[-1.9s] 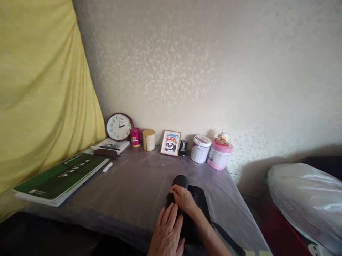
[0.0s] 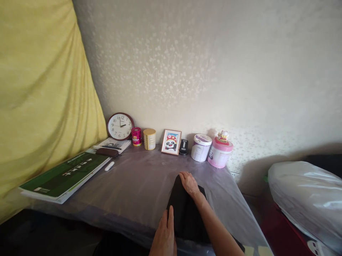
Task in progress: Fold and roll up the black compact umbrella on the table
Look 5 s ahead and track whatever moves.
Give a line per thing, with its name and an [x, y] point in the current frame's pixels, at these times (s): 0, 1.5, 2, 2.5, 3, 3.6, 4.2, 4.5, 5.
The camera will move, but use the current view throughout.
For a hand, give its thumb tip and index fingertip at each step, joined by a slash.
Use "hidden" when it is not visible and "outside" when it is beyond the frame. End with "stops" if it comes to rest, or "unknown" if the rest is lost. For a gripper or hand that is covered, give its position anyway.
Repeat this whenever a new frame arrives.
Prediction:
left hand: [166, 237]/[171, 207] [169, 241]/[172, 210] [166, 240]/[166, 216] [169, 227]/[173, 207] unknown
right hand: [182, 174]/[179, 174] [178, 182]/[178, 179] [173, 188]/[170, 190] [172, 195]/[167, 197] [175, 178]/[172, 185] [204, 187]/[200, 189] [192, 189]/[191, 192] [181, 183]/[182, 182] [174, 186]/[172, 187]

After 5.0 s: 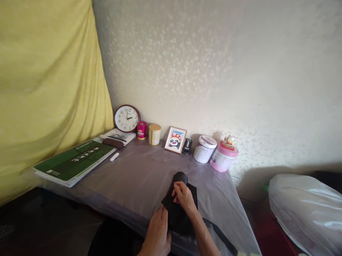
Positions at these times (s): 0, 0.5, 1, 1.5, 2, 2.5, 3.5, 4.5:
left hand: [164, 235]/[167, 204] [166, 232]/[172, 200] [162, 231]/[170, 204] [163, 235]/[169, 204] [163, 234]/[169, 203] [164, 233]/[170, 203] [163, 233]/[169, 203] [166, 227]/[167, 205]
right hand: [175, 185]/[173, 186] [174, 187]/[172, 191] [173, 191]/[169, 192] [176, 186]/[170, 185] [176, 176]/[172, 177] [198, 180]/[195, 180] [180, 190]/[181, 184] [171, 202]/[166, 199]

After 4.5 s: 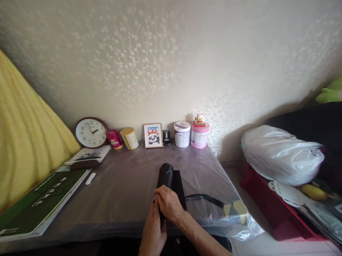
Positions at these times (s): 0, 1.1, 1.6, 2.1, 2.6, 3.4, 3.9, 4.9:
left hand: [161, 217]/[158, 198] [160, 219]/[157, 199] [161, 218]/[157, 198] [161, 217]/[157, 198] [162, 217]/[157, 197] [161, 218]/[158, 197] [160, 216]/[157, 196] [156, 213]/[146, 193]
right hand: [158, 194]/[153, 194] [160, 169]/[157, 170] [179, 167]/[177, 167] [177, 175]/[172, 174] [177, 179]/[170, 178] [176, 180]/[170, 178] [170, 184]/[162, 179] [154, 186]/[153, 188]

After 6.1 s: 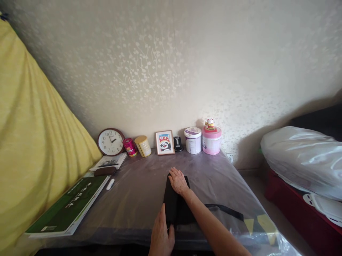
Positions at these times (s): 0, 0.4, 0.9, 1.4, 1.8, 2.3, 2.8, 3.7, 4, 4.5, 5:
right hand: [170, 176]/[168, 171] [167, 186]/[172, 177] [193, 184]/[189, 182] [182, 203]/[181, 193] [176, 207]/[173, 202] [175, 202]/[174, 204] [173, 198]/[171, 204] [181, 182]/[178, 179] stops

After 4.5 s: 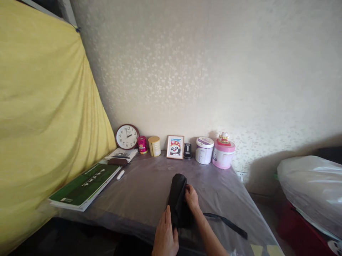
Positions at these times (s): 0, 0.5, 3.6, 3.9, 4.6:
left hand: [171, 230]/[168, 208] [171, 231]/[170, 207] [184, 246]/[172, 218] [188, 249]/[188, 229] [188, 246]/[182, 220]
right hand: [188, 189]/[184, 186] [187, 187]/[184, 183] [179, 188]/[181, 185] unknown

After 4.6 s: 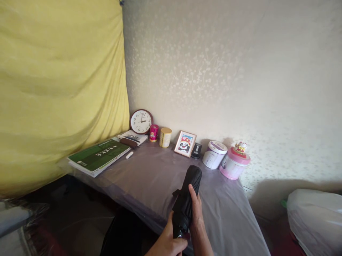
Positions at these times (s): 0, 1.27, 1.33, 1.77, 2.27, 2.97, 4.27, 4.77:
black compact umbrella: [186, 201] [186, 203] [186, 202] [185, 204] [185, 202] [182, 200] [180, 201] [177, 204]
left hand: [186, 242]/[182, 215] [182, 242]/[178, 206] [178, 242]/[175, 205] [179, 245]/[175, 203] [172, 242]/[174, 203] [172, 224]/[175, 197] [168, 226]/[173, 203] [160, 232]/[165, 203]
right hand: [191, 185]/[186, 186] [188, 188]/[187, 187] [187, 188]/[187, 187] [186, 189]/[185, 187] [185, 192]/[185, 189] [184, 197]/[188, 193] [176, 195]/[172, 194] [182, 188]/[179, 186]

